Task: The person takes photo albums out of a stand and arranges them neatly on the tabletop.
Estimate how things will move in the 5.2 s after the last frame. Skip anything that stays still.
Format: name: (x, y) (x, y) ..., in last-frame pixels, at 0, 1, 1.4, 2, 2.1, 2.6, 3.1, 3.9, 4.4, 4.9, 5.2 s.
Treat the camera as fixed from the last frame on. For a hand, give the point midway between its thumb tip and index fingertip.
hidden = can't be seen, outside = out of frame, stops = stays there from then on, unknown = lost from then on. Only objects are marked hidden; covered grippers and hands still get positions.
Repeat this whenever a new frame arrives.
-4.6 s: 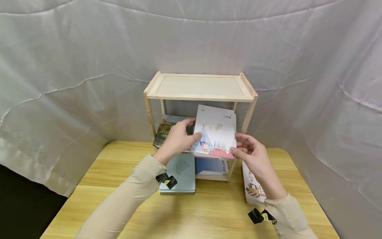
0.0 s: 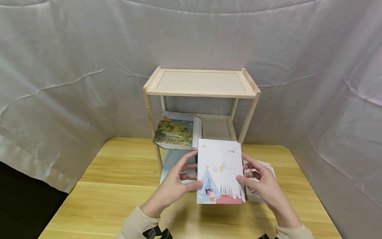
white photo album with blue tent illustration: (220, 171) (228, 189) (233, 198) (238, 212) (238, 213) (241, 216) (242, 219) (254, 220) (263, 220) (265, 221) (267, 221)
left hand: (202, 166) (211, 182) (215, 192) (220, 205) (220, 207) (223, 211) (225, 217) (239, 215) (247, 215) (250, 214) (252, 214)
right hand: (240, 165) (248, 182) (252, 192) (256, 206) (257, 207) (259, 211) (261, 217) (272, 218) (281, 222) stops

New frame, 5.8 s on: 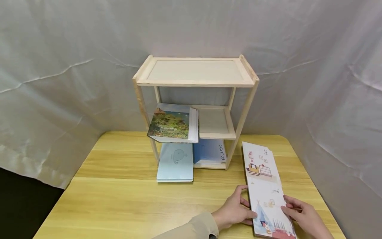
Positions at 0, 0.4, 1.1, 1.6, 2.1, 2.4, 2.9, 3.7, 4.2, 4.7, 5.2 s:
white photo album with blue tent illustration: (269, 208) (268, 210) (263, 212) (263, 213) (264, 214) (263, 215) (259, 221) stops
left hand: (255, 202) (253, 205) (247, 205) (244, 206) (244, 206) (242, 204) (232, 197) (213, 181) (202, 174) (188, 165) (171, 158)
right hand: (282, 201) (280, 201) (276, 202) (274, 202) (274, 202) (275, 198) (268, 190) (257, 180) (249, 174) (243, 169) (235, 165)

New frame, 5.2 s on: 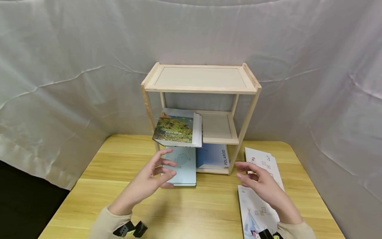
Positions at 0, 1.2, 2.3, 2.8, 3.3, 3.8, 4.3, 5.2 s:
photo album with coastal landscape painting cover: (178, 128) (178, 128) (178, 128) (179, 128) (181, 131) (186, 135) stops
left hand: (176, 160) (151, 137) (159, 135) (161, 133) (163, 134) (167, 135) (168, 135) (172, 137)
right hand: (237, 169) (218, 147) (204, 135) (202, 134) (203, 136) (207, 136) stops

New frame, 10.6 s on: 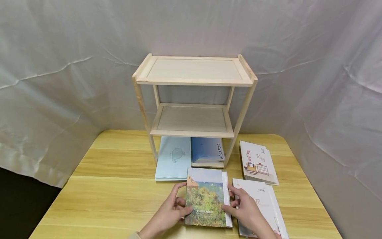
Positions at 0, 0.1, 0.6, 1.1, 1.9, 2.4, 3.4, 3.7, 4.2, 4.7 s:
photo album with coastal landscape painting cover: (208, 197) (208, 197) (207, 200) (207, 202) (208, 204) (208, 205) (212, 206) stops
left hand: (192, 194) (192, 195) (191, 197) (192, 199) (193, 202) (193, 203) (199, 203) stops
right hand: (225, 196) (224, 196) (222, 197) (221, 200) (220, 203) (219, 205) (220, 207) (219, 207) (218, 208) (219, 210)

